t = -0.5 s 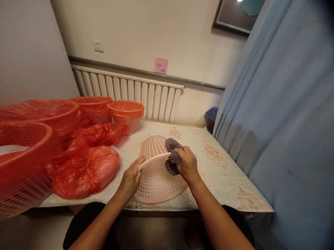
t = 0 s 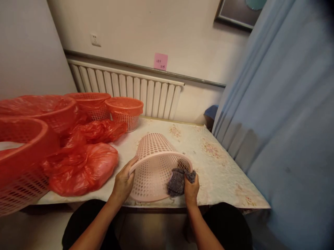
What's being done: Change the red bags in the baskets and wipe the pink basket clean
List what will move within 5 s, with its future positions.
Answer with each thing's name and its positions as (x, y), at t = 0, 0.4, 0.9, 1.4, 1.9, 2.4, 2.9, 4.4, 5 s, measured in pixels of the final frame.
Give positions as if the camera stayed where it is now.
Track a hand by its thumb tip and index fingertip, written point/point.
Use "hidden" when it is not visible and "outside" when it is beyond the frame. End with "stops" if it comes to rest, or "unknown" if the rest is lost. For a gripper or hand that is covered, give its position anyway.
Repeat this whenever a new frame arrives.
pink plastic basket: (159, 168) (154, 168) (156, 171) (156, 172) (162, 171) (163, 171) (163, 176) (191, 179) (191, 178)
grey cleaning cloth: (179, 181) (178, 172) (176, 156) (173, 193) (181, 158) (187, 177) (186, 211) (167, 180) (194, 154)
left hand: (133, 171)/(137, 158) (127, 177)/(127, 167) (135, 177)/(141, 163) (129, 181)/(134, 167) (140, 177)/(144, 164) (138, 181)/(141, 167) (135, 188)/(134, 183) (159, 174)/(157, 160) (164, 167)/(163, 155)
right hand: (186, 173)/(188, 171) (185, 165)/(186, 160) (181, 158)/(177, 151) (180, 182)/(181, 181) (186, 160)/(180, 153) (194, 173)/(195, 168) (193, 196)/(195, 191) (169, 180)/(165, 169) (198, 155)/(193, 149)

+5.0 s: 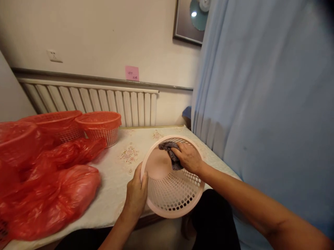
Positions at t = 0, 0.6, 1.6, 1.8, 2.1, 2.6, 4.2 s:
grey cleaning cloth: (173, 154) (161, 168) (156, 162) (156, 161) (154, 160) (167, 164) (164, 158)
left hand: (146, 172)/(145, 162) (142, 171)/(141, 164) (143, 174)/(142, 168) (143, 174)/(141, 168) (140, 179)/(139, 172) (145, 181)/(138, 169) (146, 181)/(141, 167)
right hand: (176, 154)/(171, 150) (157, 169)/(159, 164) unknown

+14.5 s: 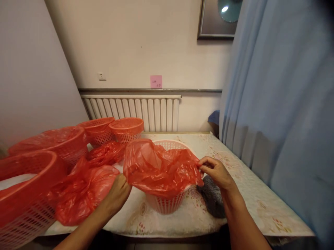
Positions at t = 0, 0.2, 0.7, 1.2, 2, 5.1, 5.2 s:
left hand: (137, 175)/(135, 184) (125, 163)/(129, 160) (145, 140)/(144, 143) (144, 145)/(151, 140) (132, 155)/(141, 154) (136, 160)/(137, 158) (133, 161)/(136, 160)
right hand: (198, 166)/(198, 167) (198, 166)/(198, 165) (194, 167)/(194, 168) (194, 151)/(193, 144) (172, 142)/(168, 144) (185, 157)/(184, 154) (186, 157)/(185, 154)

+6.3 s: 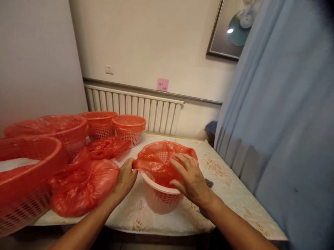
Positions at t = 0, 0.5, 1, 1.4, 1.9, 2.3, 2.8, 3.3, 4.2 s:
empty red plastic bag: (164, 162) (164, 162) (164, 165) (167, 167) (169, 168) (167, 166) (159, 164) (159, 162) (155, 160)
left hand: (134, 168)/(136, 167) (134, 166)/(135, 169) (134, 169)/(136, 173) (136, 175)/(139, 177) (138, 182)/(141, 169) (154, 186)/(160, 180) (128, 171)/(136, 162) (145, 189)/(148, 176) (140, 172)/(139, 178)
right hand: (173, 179)/(170, 161) (170, 171)/(163, 169) (172, 187)/(169, 189) (179, 199)/(176, 202) (186, 197)/(181, 198) (184, 201)/(178, 199) (193, 185)/(189, 182) (181, 172)/(175, 168) (165, 175)/(163, 148)

